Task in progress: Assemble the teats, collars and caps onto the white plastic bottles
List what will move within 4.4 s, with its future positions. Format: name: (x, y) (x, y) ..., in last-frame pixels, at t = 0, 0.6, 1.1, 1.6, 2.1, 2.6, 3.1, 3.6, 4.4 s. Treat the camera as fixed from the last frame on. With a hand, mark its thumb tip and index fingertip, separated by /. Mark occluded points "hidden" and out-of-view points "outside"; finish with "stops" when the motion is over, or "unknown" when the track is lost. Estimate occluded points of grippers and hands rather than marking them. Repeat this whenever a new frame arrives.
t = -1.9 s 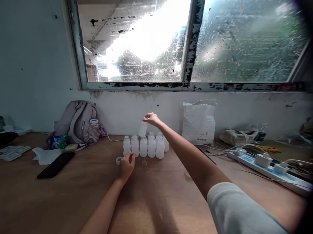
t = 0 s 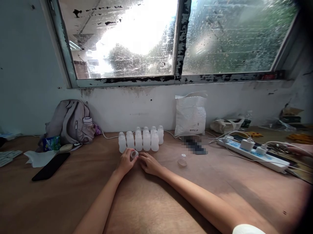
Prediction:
white collar ring: (134, 155) (136, 156) (137, 156) (136, 158) (138, 159) (139, 158) (141, 157) stops
left hand: (136, 156)/(135, 152) (137, 158)/(137, 154) (138, 159)/(138, 153) (138, 159)/(137, 157) (137, 156)/(139, 156) (136, 151)/(137, 150) (140, 156)/(142, 153) stops
right hand: (142, 164)/(137, 159) (142, 163)/(138, 161) (143, 160)/(140, 161) (144, 162)/(139, 159) (144, 161)/(139, 157) (142, 158)/(141, 156) (143, 156)/(142, 154) (145, 158)/(142, 155) (145, 159)/(144, 156)

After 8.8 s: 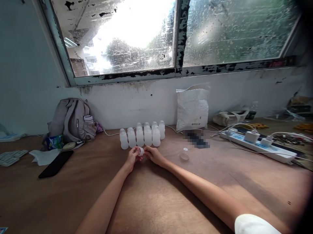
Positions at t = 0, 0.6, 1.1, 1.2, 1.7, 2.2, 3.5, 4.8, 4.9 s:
left hand: (140, 148)/(141, 150) (142, 148)/(142, 148) (145, 151)/(144, 152) (145, 151)/(144, 152) (144, 153)/(143, 151) (144, 153)/(144, 151) (143, 152)/(143, 149) (136, 125)/(134, 124) (135, 120)/(133, 120)

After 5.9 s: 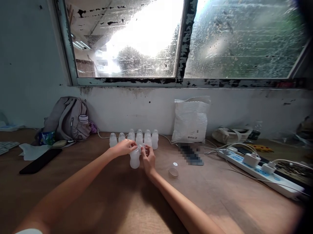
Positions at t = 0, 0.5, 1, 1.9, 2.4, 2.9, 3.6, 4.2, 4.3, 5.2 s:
white collar ring: (142, 149) (138, 149) (141, 151) (129, 143) (139, 147) (142, 144) (135, 152) (136, 154) (136, 155) (140, 152)
clear silicone teat: (142, 147) (139, 147) (142, 147) (129, 138) (140, 143) (143, 141) (135, 148) (136, 150) (136, 150) (141, 147)
white plastic bottle: (134, 159) (137, 160) (138, 165) (130, 154) (137, 162) (139, 158) (135, 165) (135, 167) stops
clear plastic cap: (173, 172) (173, 172) (173, 172) (173, 172) (173, 172) (173, 172) (173, 172) (146, 140) (143, 141) (143, 147)
left hand: (137, 146)/(137, 148) (142, 163)/(140, 153) (139, 159)/(145, 164) (135, 151)/(136, 154) (143, 162)/(145, 159) (144, 163)/(143, 159) (143, 164)/(141, 164) (144, 167)/(140, 165) stops
right hand: (143, 148)/(144, 146) (139, 147)/(139, 144) (145, 149)/(140, 148) (143, 138)/(140, 136) (134, 145)/(135, 142) (134, 145)/(137, 145) (156, 153)/(154, 149) (142, 147)/(143, 136) (138, 147)/(139, 135) (136, 148)/(139, 144)

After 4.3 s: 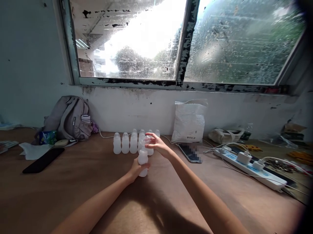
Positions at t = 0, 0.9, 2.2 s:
clear plastic cap: (148, 140) (148, 146) (150, 146)
right hand: (146, 146)/(145, 135) (144, 146)/(145, 143) (148, 141)/(148, 144)

